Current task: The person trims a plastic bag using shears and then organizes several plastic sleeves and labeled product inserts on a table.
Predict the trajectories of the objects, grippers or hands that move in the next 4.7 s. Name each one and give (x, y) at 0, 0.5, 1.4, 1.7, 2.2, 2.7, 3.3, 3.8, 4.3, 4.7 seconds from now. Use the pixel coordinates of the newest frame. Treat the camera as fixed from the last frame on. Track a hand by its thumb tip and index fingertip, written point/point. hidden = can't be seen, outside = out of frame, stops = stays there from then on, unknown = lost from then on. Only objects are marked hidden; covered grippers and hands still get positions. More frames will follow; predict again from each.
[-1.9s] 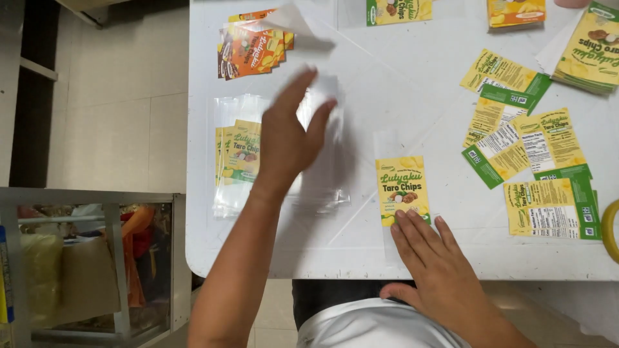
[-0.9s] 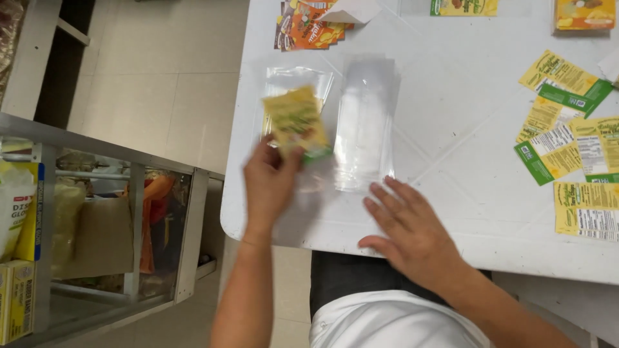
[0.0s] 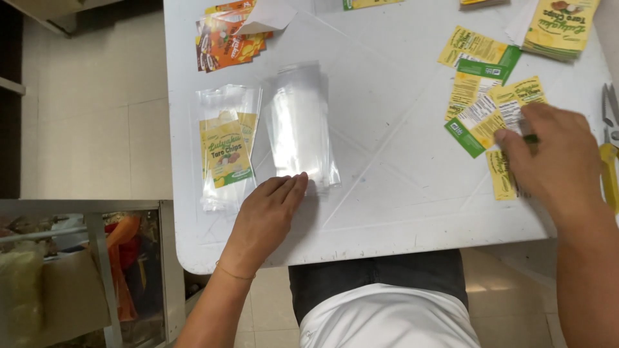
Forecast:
clear plastic sleeve: (302, 130) (306, 130) (382, 142) (381, 136) stops
yellow taro chips label: (562, 24) (553, 27) (539, 42) (390, 172) (392, 193) (388, 196) (383, 194) (385, 194) (390, 192) (390, 192)
left hand: (278, 196)/(303, 176) (288, 184)/(295, 183) (400, 206)/(400, 201) (387, 180)/(371, 169) (379, 188)/(373, 166) (396, 195)/(391, 197) (411, 198)/(382, 202) stops
right hand: (504, 133)/(522, 125) (563, 62)/(573, 36) (541, 92)/(530, 76) (417, 204)/(413, 195) (419, 202)/(404, 184) (410, 209)/(409, 186) (421, 204)/(430, 184) (424, 206)/(432, 188) stops

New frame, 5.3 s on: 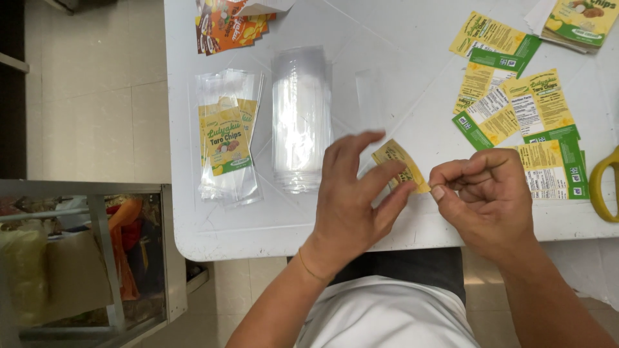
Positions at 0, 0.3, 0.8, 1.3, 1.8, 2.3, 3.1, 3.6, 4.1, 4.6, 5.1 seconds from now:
yellow taro chips label: (397, 170) (405, 163) (409, 161) (419, 195) (408, 203) (397, 144) (388, 132) stops
left hand: (409, 183)/(400, 173) (419, 189)/(421, 185) (418, 188)/(418, 190) (409, 198)/(411, 206) (399, 193)/(384, 158) (384, 151)/(365, 107) (380, 148)/(370, 145) (380, 149)/(373, 138) (380, 151)/(376, 132) stops
right hand: (438, 193)/(470, 174) (438, 190)/(474, 174) (431, 189)/(432, 187) (437, 185)/(454, 174) (413, 205)/(402, 193) (403, 151)/(416, 153) (407, 143)/(418, 141) stops

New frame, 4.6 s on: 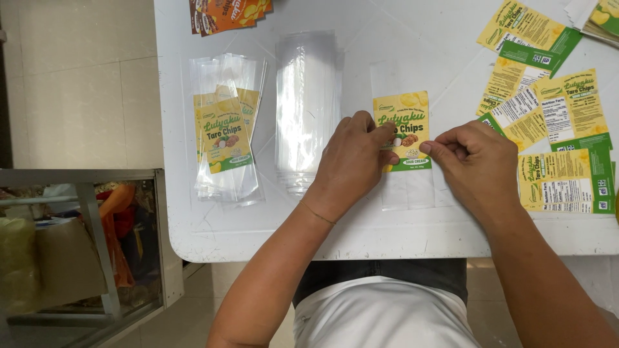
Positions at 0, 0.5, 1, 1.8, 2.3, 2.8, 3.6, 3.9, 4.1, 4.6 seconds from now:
clear plastic sleeve: (402, 136) (402, 136) (402, 136) (402, 136) (402, 136) (402, 136) (408, 143) (414, 167) (413, 169) (414, 202)
yellow taro chips label: (402, 131) (402, 131) (402, 131) (403, 131) (403, 137) (415, 103) (408, 140) (414, 165) (414, 168) (414, 201)
white label backing paper: hidden hidden hidden hidden hidden (412, 116) (331, 186) outside outside outside
left hand: (393, 153)/(391, 131) (391, 152)/(389, 134) (392, 153)/(391, 132) (391, 152)/(389, 136) (392, 154)/(392, 133) (403, 128)/(367, 80) (308, 192)/(309, 178) outside (296, 85)/(278, 41) (412, 272)/(414, 242)
right hand: (423, 144)/(436, 148) (423, 144)/(436, 146) (423, 143)/(436, 146) (417, 133)/(441, 127) (414, 101)/(419, 98) (417, 118)/(407, 108) (380, 195)/(387, 162) (379, 260)/(393, 196) (381, 274)/(393, 202) (437, 269)/(436, 221)

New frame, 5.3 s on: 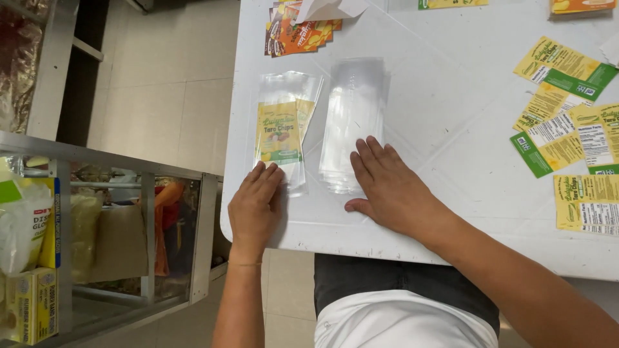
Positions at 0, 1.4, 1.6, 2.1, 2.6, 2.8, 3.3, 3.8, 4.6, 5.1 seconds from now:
clear plastic sleeve: (354, 126) (461, 134) (471, 131) stops
yellow taro chips label: outside outside outside outside outside (465, 180) (426, 209) (431, 210) (434, 203) (435, 202)
left hand: (279, 181)/(279, 169) (384, 195)/(386, 180) (431, 219)/(433, 202) (449, 226)/(443, 202) (452, 228)/(441, 202) (440, 192)/(423, 179) (447, 201)/(437, 199) (462, 204)/(430, 215) stops
right hand: (347, 205)/(355, 161) (448, 207)/(460, 195) (565, 140)/(581, 124) outside outside (502, 206)/(503, 203) (460, 210)/(462, 193) (470, 211)/(482, 198) (474, 216)/(485, 202) (474, 214)/(482, 203)

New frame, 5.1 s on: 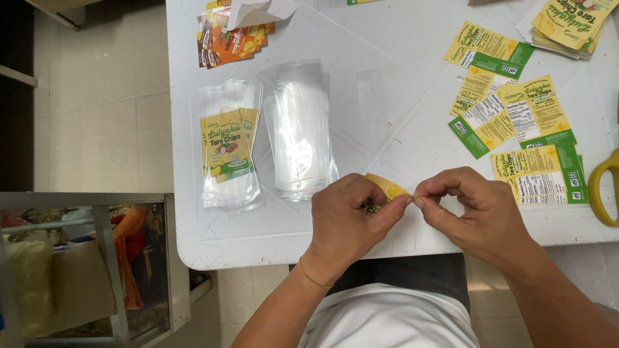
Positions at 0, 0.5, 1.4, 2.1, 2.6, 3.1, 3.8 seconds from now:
yellow taro chips label: (380, 200) (381, 200) (381, 198) (381, 198) (390, 174) (387, 175) (384, 173)
left hand: (406, 196)/(376, 210) (405, 193)/(375, 210) (408, 192)/(376, 208) (409, 194)/(377, 210) (407, 196)/(399, 188) (408, 200)/(411, 195) (407, 196)/(410, 198)
right hand: (420, 205)/(426, 193) (418, 203)/(427, 191) (422, 204)/(440, 187) (422, 207)/(442, 189) (434, 194)/(464, 177) (426, 202)/(452, 187) (428, 199)/(424, 191)

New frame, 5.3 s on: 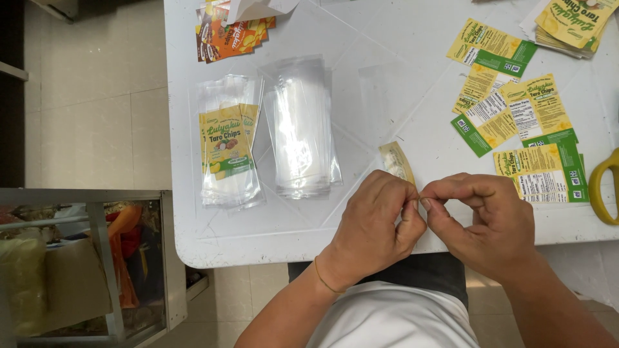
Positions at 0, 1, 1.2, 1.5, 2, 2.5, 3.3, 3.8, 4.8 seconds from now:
yellow taro chips label: (398, 169) (404, 190) (399, 198) (396, 140) (391, 127) (390, 125) stops
left hand: (412, 203)/(411, 206) (404, 194)/(386, 172) (401, 182)/(390, 170) (385, 143)/(377, 117) (377, 130)/(365, 107) (379, 141)/(375, 132) (379, 140)/(375, 124) stops
right hand: (429, 207)/(444, 195) (408, 214)/(398, 192) (403, 202)/(401, 194) (404, 144)/(414, 150) (402, 134)/(419, 133) (407, 134)/(416, 134) stops

